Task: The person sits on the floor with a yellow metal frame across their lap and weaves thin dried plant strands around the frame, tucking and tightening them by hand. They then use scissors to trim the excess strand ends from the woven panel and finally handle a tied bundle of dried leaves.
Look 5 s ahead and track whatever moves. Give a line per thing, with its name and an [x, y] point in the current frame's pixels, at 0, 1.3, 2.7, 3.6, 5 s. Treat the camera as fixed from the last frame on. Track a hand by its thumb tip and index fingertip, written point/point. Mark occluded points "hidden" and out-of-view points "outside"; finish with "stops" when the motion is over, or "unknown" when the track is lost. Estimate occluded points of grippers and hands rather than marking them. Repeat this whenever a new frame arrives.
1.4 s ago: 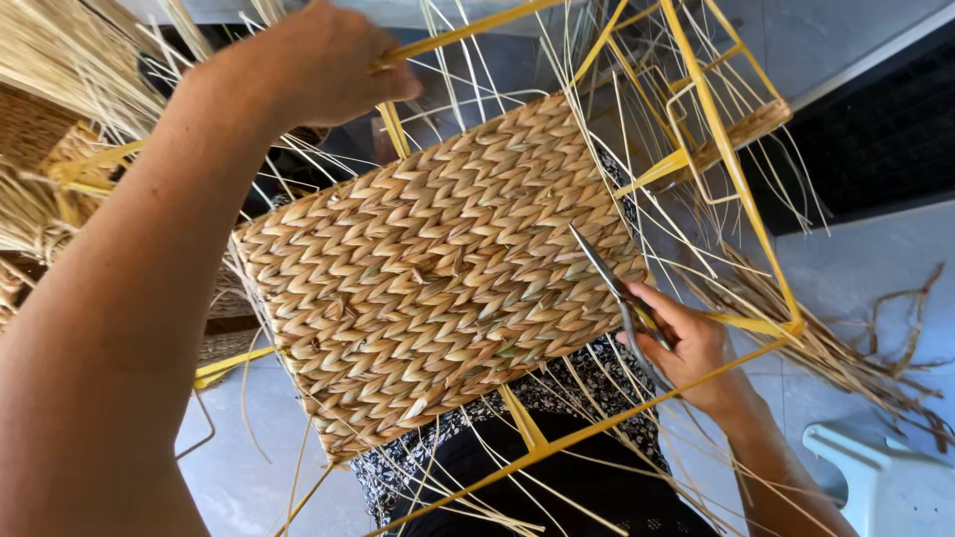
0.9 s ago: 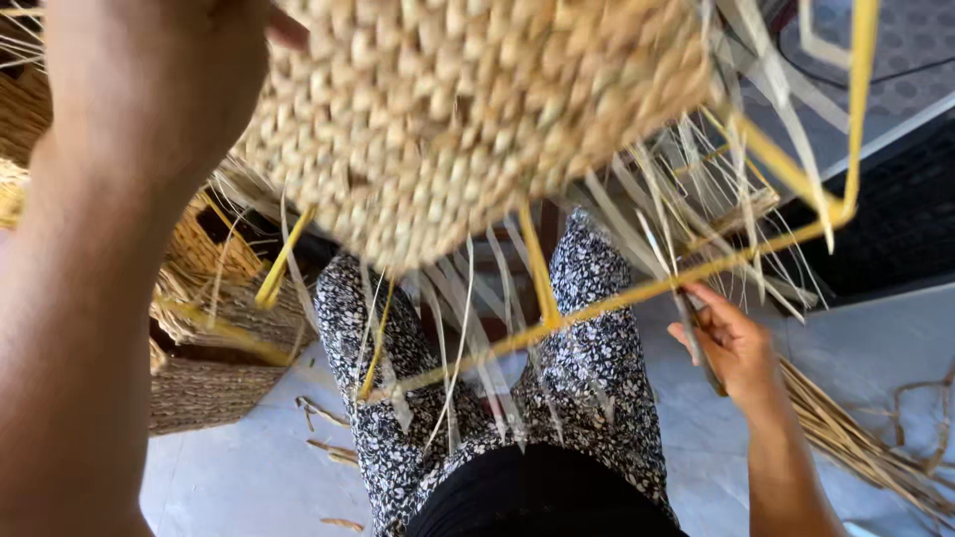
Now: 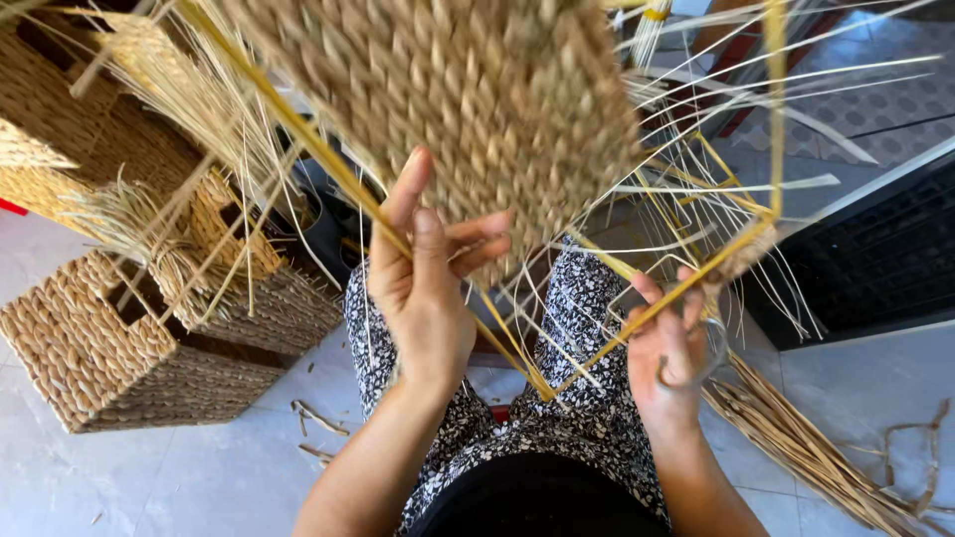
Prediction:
yellow metal basket frame with woven panel: [455, 97] [491, 326] [502, 327] [494, 322] [488, 323]
metal scissors: [689, 340] [737, 204] [560, 319] [574, 257] [599, 294]
left hand: [417, 218]/[411, 165] outside/[481, 492] [515, 238]/[514, 227] [535, 212]/[536, 196] [579, 213]/[575, 208]
right hand: [671, 315]/[687, 276] [730, 246]/[716, 208] [567, 365]/[570, 307] [573, 296]/[588, 255] [595, 334]/[615, 294]

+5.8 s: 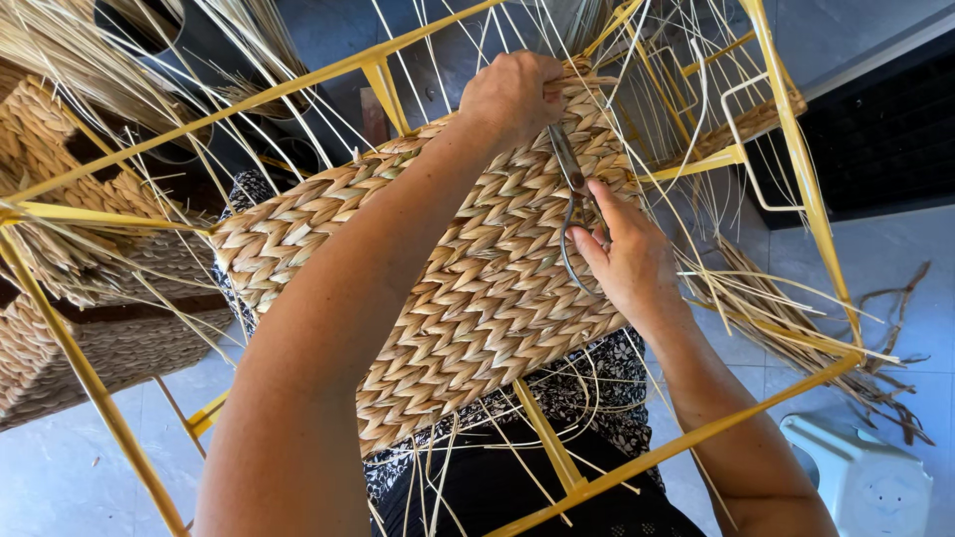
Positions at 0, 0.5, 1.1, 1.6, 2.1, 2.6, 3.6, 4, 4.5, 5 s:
metal scissors: [576, 183] [575, 192] [545, 184] [544, 199] [521, 185] [548, 205] [372, 226] [336, 210] [335, 212] [386, 212]
left hand: [551, 104]/[549, 96] [515, 66]/[510, 52] [498, 82]/[494, 77] [486, 100]/[486, 98] [477, 114]/[484, 108] [484, 182]/[487, 164] [190, 263]/[201, 242] [224, 211]/[221, 205] [215, 198]/[216, 196] [301, 219]/[280, 206]
right hand: [574, 233]/[592, 182] [575, 245]/[590, 187] [550, 237]/[553, 174] [556, 256]/[554, 192] [536, 237]/[530, 175] [547, 230]/[549, 179] [420, 263]/[374, 214] [381, 245]/[336, 196] [378, 247]/[335, 200] [413, 253]/[381, 203]

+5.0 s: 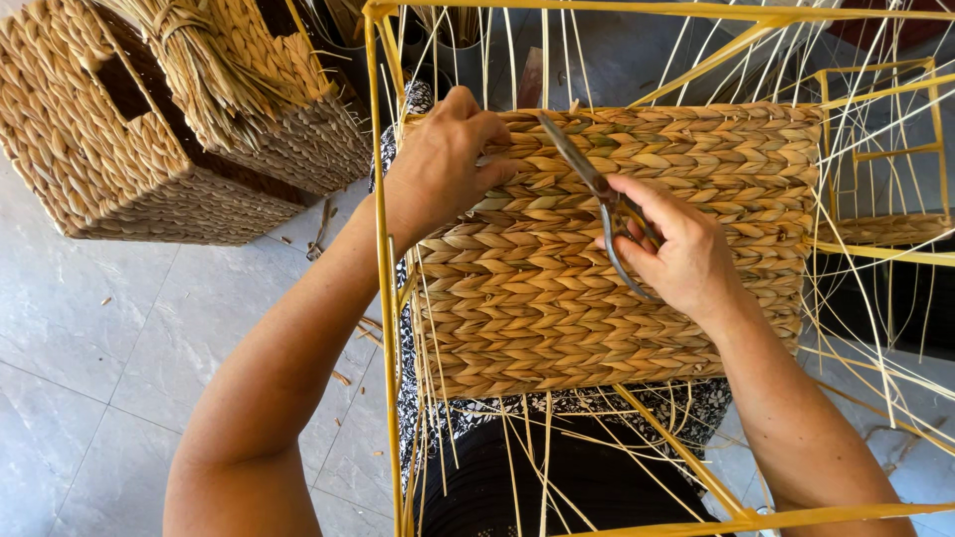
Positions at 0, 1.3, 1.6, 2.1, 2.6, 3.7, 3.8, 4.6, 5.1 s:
metal scissors: [603, 191] [529, 200] [596, 195] [585, 263] [579, 264] [585, 233] [585, 233] [721, 239] [703, 270]
left hand: [510, 165]/[496, 144] [470, 118]/[464, 123] [465, 129]/[453, 127] [500, 209]/[490, 206] [516, 187]/[505, 187] [538, 186]/[532, 185] [540, 183]/[532, 184] [477, 205]/[469, 197] [523, 188]/[520, 188]
right hand: [604, 240]/[609, 181] [555, 251]/[545, 189] [591, 248]/[602, 191] [601, 316]/[597, 249] [607, 314]/[594, 253] [601, 286]/[600, 224] [595, 284]/[598, 222] [697, 281]/[737, 228] [686, 312]/[716, 257]

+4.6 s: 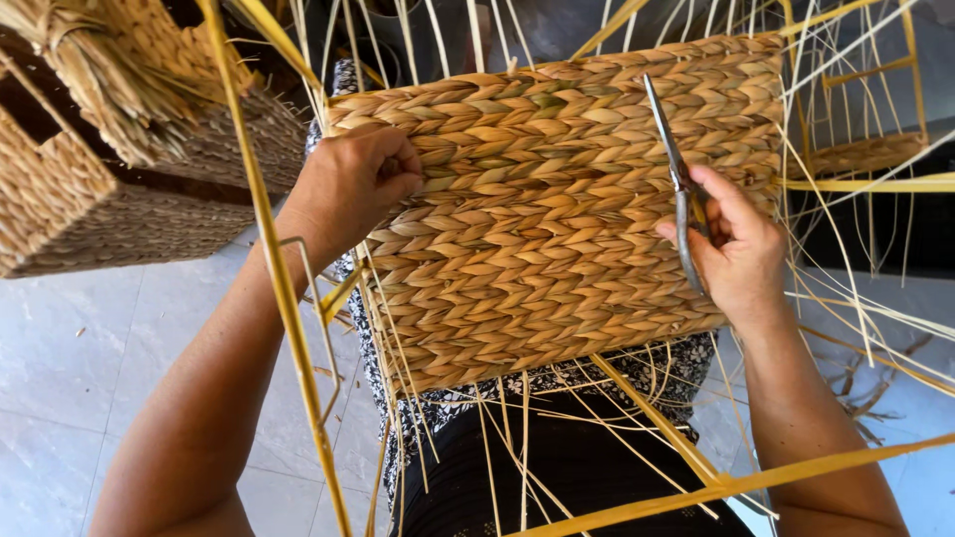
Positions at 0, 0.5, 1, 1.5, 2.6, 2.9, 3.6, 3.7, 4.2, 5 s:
yellow metal basket frame with woven panel: [552, 212] [552, 212] [552, 212] [552, 212] [541, 220] [527, 220] [533, 225] [531, 220] [518, 211] [537, 219]
metal scissors: [680, 182] [665, 217] [663, 210] [599, 207] [772, 281] [775, 301] [755, 301] [748, 297] [735, 161] [728, 154]
left hand: [417, 178]/[408, 170] [462, 153]/[460, 153] [555, 155]/[547, 142] [543, 151]/[545, 140] [245, 263]/[239, 249] [269, 297]/[252, 273] [276, 416]/[274, 275] [278, 405]/[266, 267] [227, 278]/[282, 239] [707, 189]/[742, 154]
right hand: [661, 229]/[696, 169] [652, 264]/[675, 202] [652, 263]/[676, 200] [608, 260]/[616, 193] [749, 299]/[784, 259] [747, 322]/[790, 285] [726, 324]/[766, 284] [717, 321]/[761, 278] [701, 208]/[746, 164] [709, 204]/[746, 149]

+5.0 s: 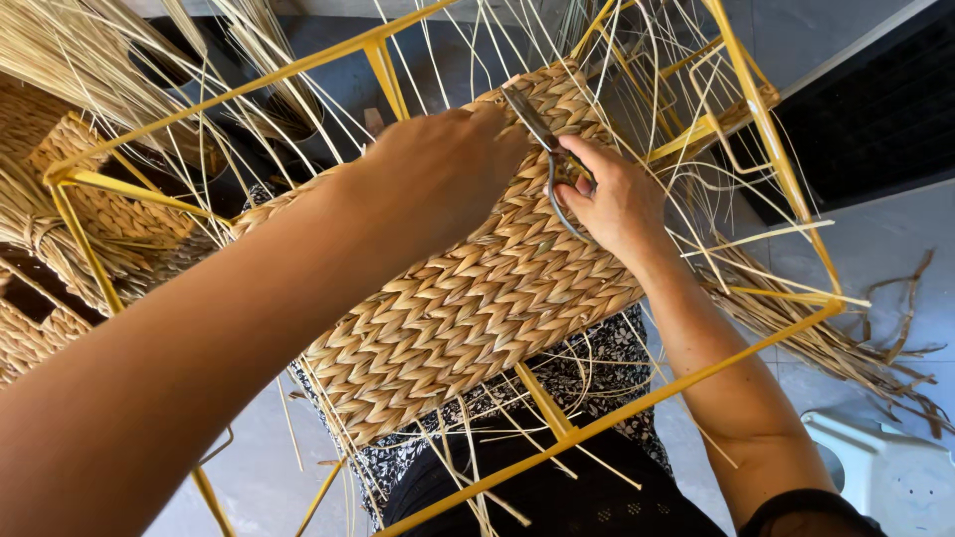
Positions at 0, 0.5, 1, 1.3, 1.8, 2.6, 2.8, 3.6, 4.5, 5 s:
yellow metal basket frame with woven panel: [448, 254] [448, 254] [448, 254] [448, 254] [471, 249] [468, 257] [470, 253] [267, 188] [255, 191] [289, 315]
metal scissors: [551, 148] [559, 144] [555, 134] [567, 155] [650, 283] [642, 285] [645, 292] [624, 317] [572, 323] [567, 257]
left hand: [483, 177]/[501, 143] [515, 71]/[516, 62] [517, 68]/[519, 63] [533, 77]/[534, 69] [280, 162]/[280, 160] [165, 291]/[170, 272] [171, 302]/[155, 251] [67, 496]/outside [372, 423]/[278, 462] [446, 328]/[400, 332]
right hand: [556, 191]/[562, 139] [563, 189]/[568, 134] [561, 180]/[565, 130] [564, 201]/[577, 152] [647, 318]/[654, 269] [633, 310]/[640, 271] [636, 312]/[639, 277] [625, 345]/[626, 299] [583, 400]/[567, 307] [556, 282]/[558, 240]

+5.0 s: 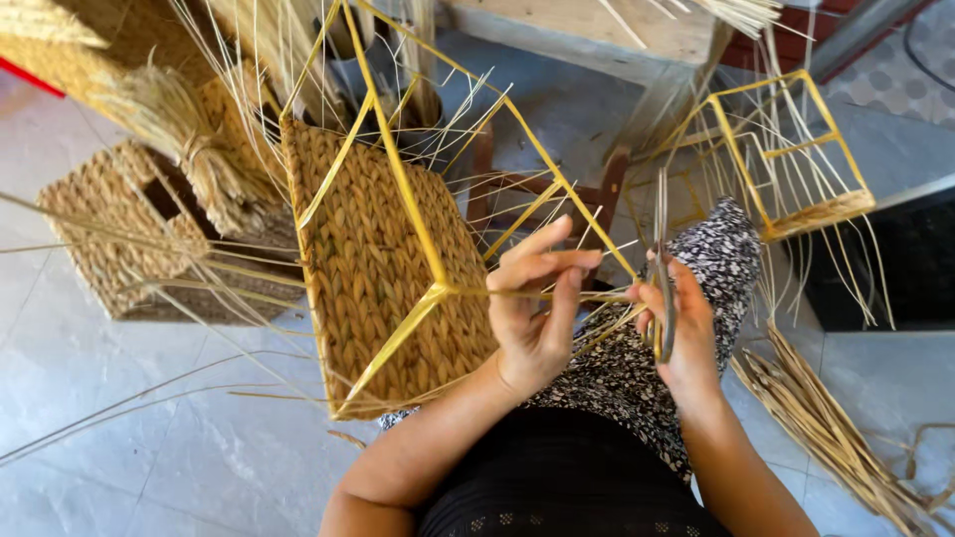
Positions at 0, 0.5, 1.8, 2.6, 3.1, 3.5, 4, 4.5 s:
yellow metal basket frame with woven panel: [388, 261] [421, 252] [477, 230] [568, 229] [560, 246] [546, 219] [553, 214] [556, 138]
metal scissors: [661, 268] [673, 196] [708, 255] [805, 214] [806, 217] [879, 174] hidden hidden
left hand: [576, 274]/[550, 259] [623, 263]/[576, 189] [643, 490]/[675, 432] [366, 201]/[362, 181] [369, 256]/[376, 238] [371, 234]/[384, 231] [383, 223]/[389, 214] [427, 229]/[403, 208]
right hand: [647, 287]/[654, 253] [660, 212]/[685, 188] [655, 266]/[668, 235] [760, 181]/[772, 172] [769, 187]/[770, 182] [832, 166]/[837, 163] [782, 190]/[813, 167] [857, 224]/[828, 261]

